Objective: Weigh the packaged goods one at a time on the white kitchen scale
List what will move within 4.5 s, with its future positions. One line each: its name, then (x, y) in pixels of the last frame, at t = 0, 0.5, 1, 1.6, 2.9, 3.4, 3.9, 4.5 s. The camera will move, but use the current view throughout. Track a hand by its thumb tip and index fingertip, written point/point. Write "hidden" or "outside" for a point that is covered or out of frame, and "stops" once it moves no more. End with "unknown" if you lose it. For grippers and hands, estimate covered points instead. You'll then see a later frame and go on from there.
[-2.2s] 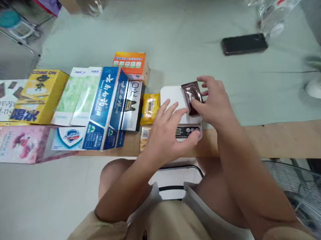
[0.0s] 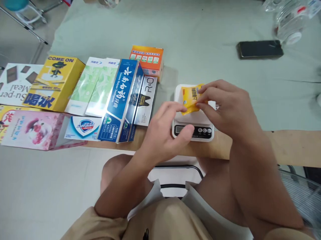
yellow soap packet: (192, 99) (194, 102) (242, 93) (229, 105) stops
clear-wrapped pastry with barcode: (162, 130) (162, 130) (165, 132) (170, 135) (194, 97) (201, 99) (229, 140) (224, 141)
left hand: (189, 124)/(188, 113) (201, 118)/(194, 104) (205, 116)/(198, 99) (180, 138)/(171, 135) (184, 122)/(182, 110) (182, 122)/(181, 113) (188, 125)/(186, 116) (184, 124)/(182, 114)
right hand: (199, 103)/(196, 107) (196, 102)/(198, 94) (237, 97)/(244, 78) (246, 89)/(241, 81) (201, 92)/(212, 74) (201, 100)/(193, 89) (228, 143)/(226, 130) (211, 137)/(213, 137)

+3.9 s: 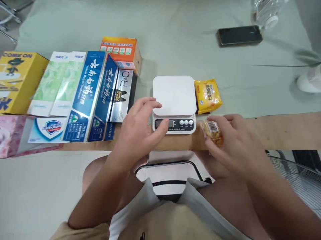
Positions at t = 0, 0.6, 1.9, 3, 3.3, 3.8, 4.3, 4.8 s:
clear-wrapped pastry with barcode: (212, 131) (205, 132) (207, 129) stops
blue toothpaste box: (86, 96) (86, 96) (97, 59) (178, 91) (179, 89) (271, 81) (231, 103) (230, 106)
left hand: (162, 118)/(162, 109) (155, 117)/(154, 107) (71, 145)/(77, 99) (172, 115)/(170, 98) (176, 130)/(178, 96) (199, 130)/(198, 96) (212, 125)/(210, 103) (176, 122)/(156, 138)
right hand: (209, 135)/(206, 121) (186, 128)/(188, 128) (78, 158)/(70, 109) (158, 125)/(166, 92) (163, 126)/(164, 96) (245, 123)/(263, 90) (224, 130)/(229, 108) (215, 133)/(221, 131)

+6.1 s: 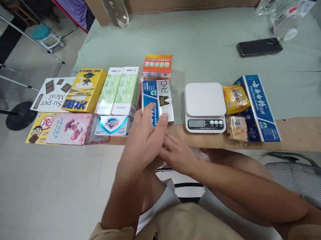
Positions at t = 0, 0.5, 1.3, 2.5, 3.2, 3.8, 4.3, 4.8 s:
blue toothpaste box: (259, 107) (259, 107) (259, 107) (261, 104) (256, 106) (260, 109) (252, 113) (252, 113)
blue toothpaste box: (150, 103) (199, 95) (206, 93) (280, 104) (277, 107) (277, 109) (281, 108) (281, 108)
right hand: (160, 147)/(146, 143) (201, 136)/(190, 127) (197, 128)/(197, 107) (279, 136)/(280, 118) (277, 138)/(275, 126) (284, 140)/(284, 123) (237, 123)/(233, 107) (161, 122)/(157, 109)

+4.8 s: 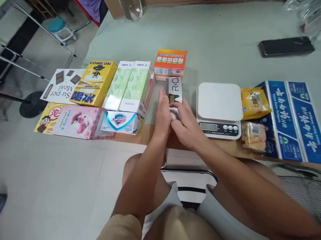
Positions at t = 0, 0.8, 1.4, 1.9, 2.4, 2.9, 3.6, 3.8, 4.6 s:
silver and black R&O box: (175, 97) (222, 93) (225, 94) (314, 102) (297, 110) stops
green and white toothpaste box: (136, 87) (136, 87) (136, 87) (136, 87) (136, 87) (136, 87) (137, 85) (137, 85) (192, 55)
left hand: (163, 95)/(163, 86) (209, 94)/(216, 74) (231, 102)/(226, 87) (303, 123)/(292, 112) (287, 110)/(275, 108) (214, 96)/(195, 125) (136, 107)/(137, 99) (136, 107)/(142, 106) unknown
right hand: (171, 122)/(167, 108) (207, 120)/(207, 107) (208, 120)/(211, 105) (288, 131)/(297, 115) (288, 141)/(306, 117) (214, 137)/(202, 129) (145, 127)/(137, 105) (136, 123)/(132, 104) (187, 111)/(185, 101)

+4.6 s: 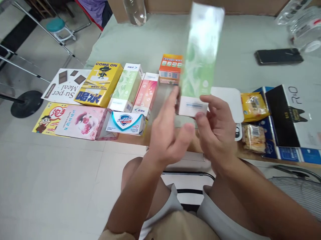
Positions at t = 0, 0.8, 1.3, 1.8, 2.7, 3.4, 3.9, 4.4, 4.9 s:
silver and black R&O box: (291, 115) (291, 115) (294, 112) (297, 109) (295, 118) (295, 125) stops
green and white toothpaste box: (201, 60) (233, 97) outside outside outside outside stops
white and blue Safeguard soap box: (119, 120) (119, 120) (119, 120) (119, 120) (119, 120) (119, 120) (119, 120) (159, 113) (214, 103)
right hand: (197, 112)/(193, 102) (222, 129)/(227, 107) (301, 127)/outside outside outside/(316, 138) outside (217, 152)/(215, 149) unknown

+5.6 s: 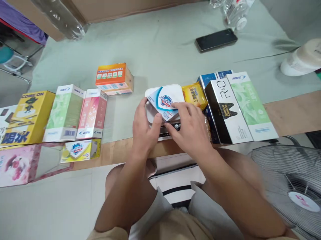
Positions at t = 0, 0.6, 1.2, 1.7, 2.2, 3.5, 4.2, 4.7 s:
white and blue Safeguard soap box: (164, 103) (163, 106) (210, 51) (193, 69) (191, 73) hidden hidden (170, 66)
orange soap pack: (112, 75) (112, 75) (112, 75) (112, 75) (112, 75) (116, 80) (147, 92) (160, 100)
left hand: (160, 115)/(149, 97) (152, 116)/(147, 102) (165, 108)/(170, 100) (170, 103)/(171, 103) (170, 102)/(172, 96) (118, 102)/(109, 93) (144, 101)/(125, 76) (163, 115)/(142, 82)
right hand: (168, 122)/(169, 106) (173, 124)/(168, 108) (218, 74)/(219, 53) (198, 72)/(199, 65) (193, 76)/(191, 69) (116, 96)/(105, 74) (143, 114)/(128, 90) (167, 125)/(153, 101)

